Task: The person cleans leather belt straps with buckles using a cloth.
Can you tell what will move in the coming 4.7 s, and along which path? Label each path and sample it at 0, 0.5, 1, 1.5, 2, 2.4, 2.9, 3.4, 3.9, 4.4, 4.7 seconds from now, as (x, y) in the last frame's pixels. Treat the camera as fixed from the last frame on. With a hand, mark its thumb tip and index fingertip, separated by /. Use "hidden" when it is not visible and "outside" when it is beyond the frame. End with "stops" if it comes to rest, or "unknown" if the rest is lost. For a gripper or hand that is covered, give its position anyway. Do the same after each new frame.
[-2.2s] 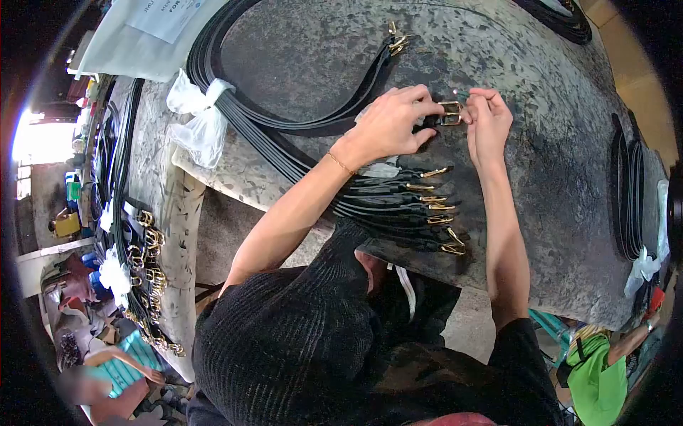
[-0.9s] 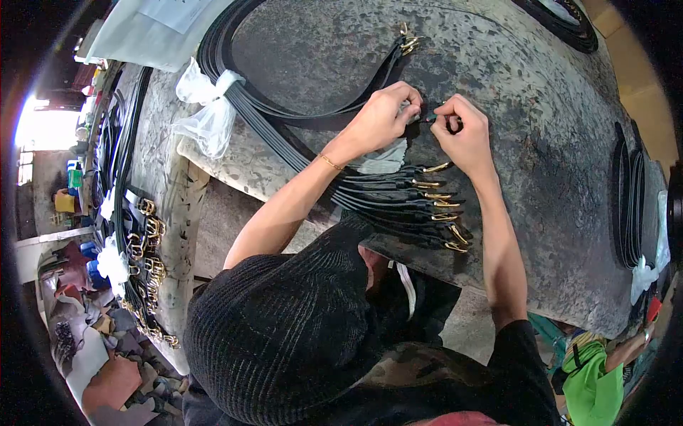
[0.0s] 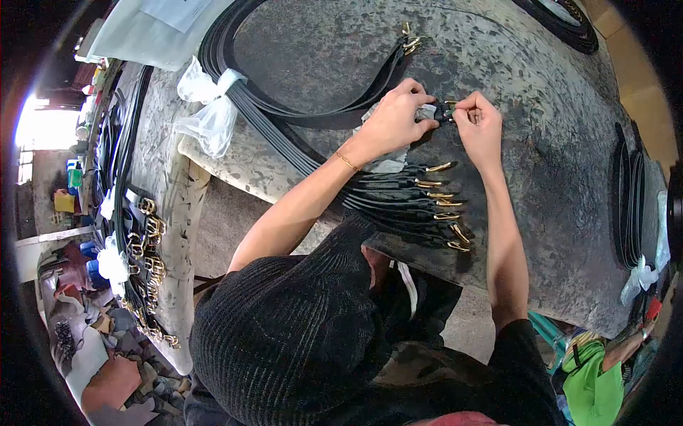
grey cloth: (388, 163) (387, 163) (390, 162) (389, 162) (394, 161) (394, 160) (393, 160) (391, 158) (396, 156) (431, 129) (450, 98)
thin green stick with glowing tip: (452, 112) (459, 102) (452, 113) (458, 104) (468, 99) (453, 99) (432, 107) (443, 95) (467, 77) (472, 75) (476, 74)
left hand: (434, 126)/(433, 100) (439, 115)/(438, 97) (436, 126)/(435, 101) (435, 121)/(439, 103) (430, 114)/(436, 107) (415, 103)/(416, 100) (413, 102)/(413, 102) (411, 106)/(413, 98) (416, 101)/(426, 94) (413, 139)/(422, 136) (443, 128)/(445, 114)
right hand: (456, 109)/(460, 112) (472, 99)/(472, 99) (458, 109)/(462, 113) (467, 101)/(468, 102) (478, 98)/(476, 97) (463, 96)/(461, 92) (442, 105)/(444, 100) (448, 100)/(447, 96) (476, 86)/(473, 79) unknown

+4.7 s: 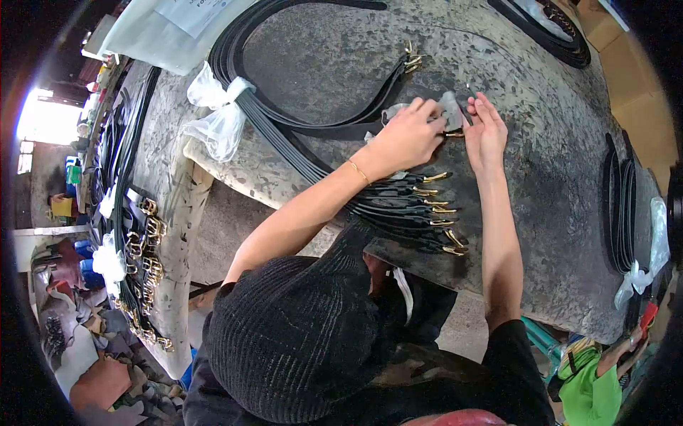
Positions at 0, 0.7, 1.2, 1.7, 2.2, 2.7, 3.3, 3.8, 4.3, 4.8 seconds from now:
grey cloth: (446, 113) (450, 121) (389, 158) (392, 117) (390, 119) (290, 97) (343, 133) (342, 136) (354, 163) (366, 191)
thin green stick with glowing tip: (471, 91) (474, 92) (477, 92) (476, 92) (476, 92) (483, 92) (561, 240) (560, 305) (539, 308) (571, 302)
black belt with gold buckle: (335, 133) (335, 134) (328, 134) (336, 135) (335, 136) (377, 145) (320, 140) (324, 154) (388, 183) (404, 180)
left hand: (440, 141)/(441, 127) (427, 143)/(445, 131) (427, 110)/(411, 103) (430, 152)/(441, 135) (431, 152)/(438, 135) (165, 26)/(172, 18) (419, 136)/(415, 121) (424, 136)/(418, 118) (404, 166)/(400, 156) (395, 180)/(396, 168)
right hand: (478, 101)/(475, 94) (481, 103)/(478, 94) (482, 105)/(480, 95) (481, 104)/(479, 94) (481, 105)/(479, 95) (489, 109)/(487, 96) (554, 247)/(557, 237) (552, 314)/(559, 310) (540, 319)/(543, 315) (563, 314)/(566, 312)

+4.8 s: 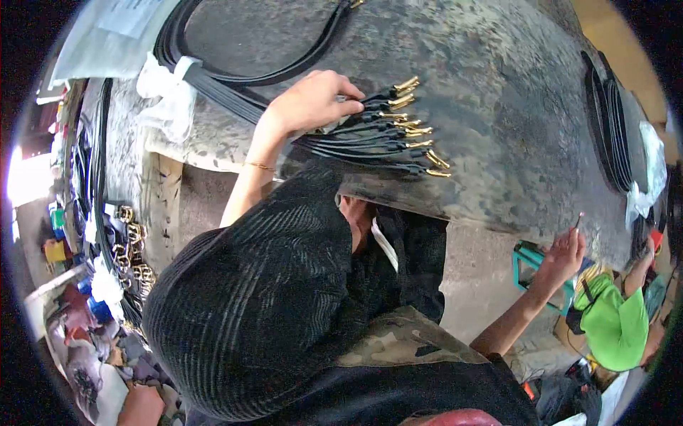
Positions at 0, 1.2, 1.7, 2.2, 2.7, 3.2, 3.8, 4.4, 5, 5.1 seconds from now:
grey cloth: (329, 127) (324, 92) (358, 73) (360, 70) (315, 120) (316, 124) (297, 99) (297, 99) (322, 112) (322, 112)
thin green stick with glowing tip: (578, 222) (401, 5) (384, 29) (379, 35) (408, 19) (394, 31) (397, 25) (408, 17) (389, 41) (388, 41)
black belt with gold buckle: (365, 102) (337, 60) stops
left hand: (357, 108)/(356, 97) (367, 40)/(368, 28) (364, 34)/(362, 32) (361, 34)/(359, 33) (380, 44)/(386, 35) (374, 48)/(384, 38) (371, 46)/(376, 38) (376, 52)/(382, 38) (369, 47)/(367, 43) (369, 46)/(366, 43)
right hand: (573, 236)/(576, 233) (411, 11)/(410, 5) (393, 27)/(391, 24) (389, 35)/(389, 30) (417, 18)/(416, 17) (400, 27)/(402, 29) (405, 22)/(403, 22) (420, 13)/(416, 12) (396, 37)/(395, 36) (395, 39)/(395, 37)

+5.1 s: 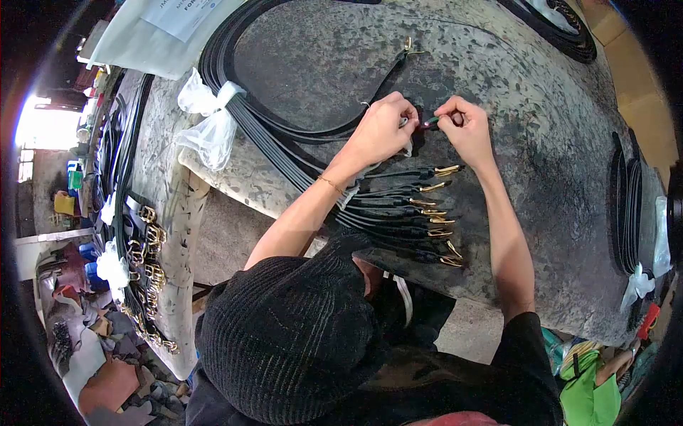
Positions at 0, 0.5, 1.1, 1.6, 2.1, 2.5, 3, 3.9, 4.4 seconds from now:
grey cloth: (357, 181) (353, 187) (338, 163) (340, 163) (338, 165) (386, 136) (440, 131) (445, 143) (438, 128)
thin green stick with glowing tip: (432, 120) (457, 99) (456, 110) (447, 117) (452, 105) (468, 98) (477, 97) (478, 99) (477, 108)
black belt with gold buckle: (322, 140) (324, 140) (325, 140) (325, 141) (324, 139) (312, 137) (332, 140) (329, 163) (330, 165)
left hand: (413, 123)/(411, 118) (422, 124)/(418, 115) (428, 129)/(427, 122) (427, 124)/(427, 118) (416, 121)/(413, 109) (408, 104)/(409, 96) (439, 131)/(438, 120) (442, 153)/(439, 137) (439, 130)/(422, 122)
right hand: (440, 119)/(440, 117) (461, 100)/(458, 98) (466, 103)/(465, 104) (452, 106)/(457, 113) (461, 100)/(461, 106) (477, 97)/(475, 98) (484, 96)/(483, 97) (485, 98)/(483, 99) (486, 107)/(485, 105)

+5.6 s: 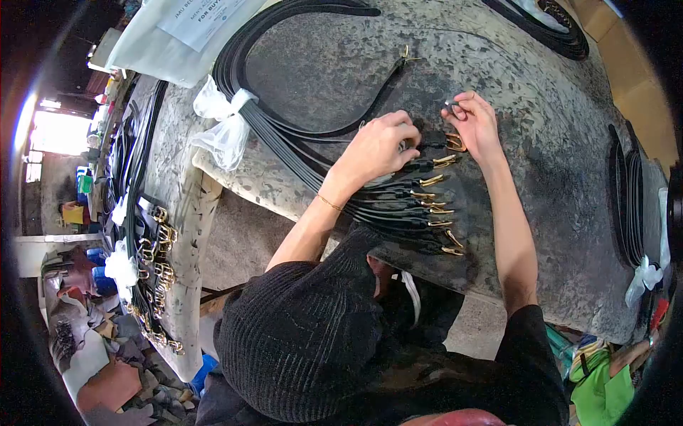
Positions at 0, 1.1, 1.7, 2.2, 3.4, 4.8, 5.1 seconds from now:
grey cloth: (404, 146) (385, 171) (394, 170) (395, 171) (386, 175) stops
thin green stick with glowing tip: (452, 103) (458, 94) (450, 108) (444, 119) (450, 117) (448, 122) (444, 126)
black belt with gold buckle: (329, 160) (414, 165) stops
left hand: (414, 154)/(413, 146) (418, 124)/(423, 114) (431, 114)/(431, 111) (429, 114)/(430, 112) (427, 141)/(429, 134) (431, 140)/(427, 112) (429, 138)/(426, 115)
right hand: (461, 100)/(457, 100) (467, 97)/(463, 92) (457, 109)/(457, 107) (448, 115)/(453, 115) (457, 108)/(456, 113) (454, 112)/(456, 116) (448, 116)/(452, 122)

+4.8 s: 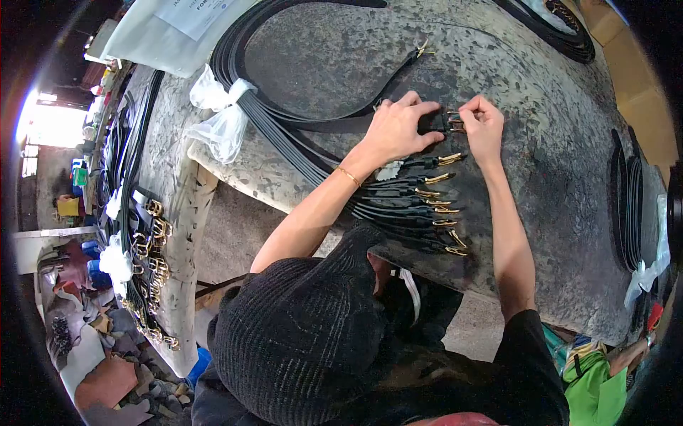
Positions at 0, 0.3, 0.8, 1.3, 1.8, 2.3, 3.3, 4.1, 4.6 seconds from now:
grey cloth: (390, 169) (390, 170) (388, 168) (392, 169) (391, 157) (390, 156) (440, 124) (439, 124) (450, 120)
thin green stick with glowing tip: (455, 119) (450, 123) (455, 112) (464, 111) (437, 108) (435, 110) (459, 93) (463, 92) (484, 85)
left hand: (438, 136)/(434, 108) (435, 135)/(433, 111) (432, 129)/(434, 111) (429, 122)/(432, 118) (420, 106)/(417, 104) (421, 106)/(417, 103) (432, 127)/(427, 114) (429, 133)/(432, 117) (446, 131)/(442, 109)
right hand: (462, 109)/(463, 114) (455, 113)/(459, 119) (461, 108)/(464, 115) (476, 101)/(474, 107) (446, 110)/(444, 105) (445, 113)/(443, 105) (471, 94)/(465, 89) (474, 93)/(468, 88) (490, 93)/(485, 85)

